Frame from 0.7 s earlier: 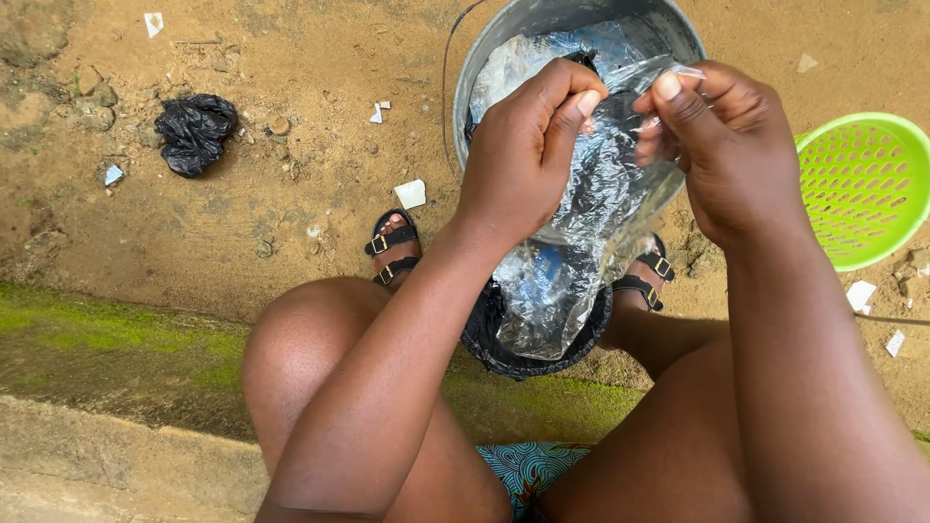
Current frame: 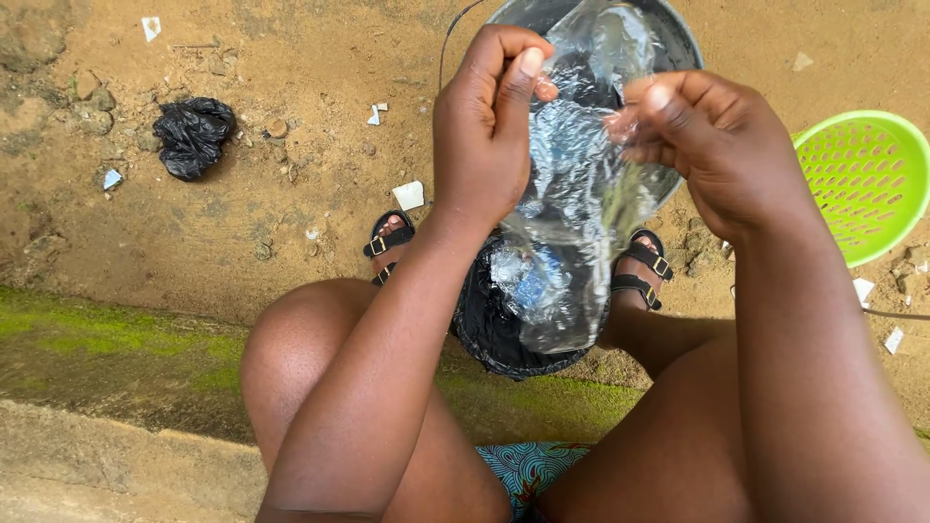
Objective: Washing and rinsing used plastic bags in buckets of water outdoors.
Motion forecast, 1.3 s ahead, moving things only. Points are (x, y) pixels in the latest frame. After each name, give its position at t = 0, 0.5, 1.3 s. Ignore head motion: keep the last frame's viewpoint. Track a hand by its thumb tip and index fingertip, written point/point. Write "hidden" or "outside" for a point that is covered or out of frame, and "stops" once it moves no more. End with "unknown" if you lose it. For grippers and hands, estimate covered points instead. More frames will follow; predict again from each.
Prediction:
clear plastic bag: (578, 177) (572, 149) (542, 102)
left hand: (536, 55)/(546, 58) (496, 37)/(509, 39) outside
right hand: (666, 87)/(641, 93) (704, 69)/(700, 78) (870, 37)/(869, 44)

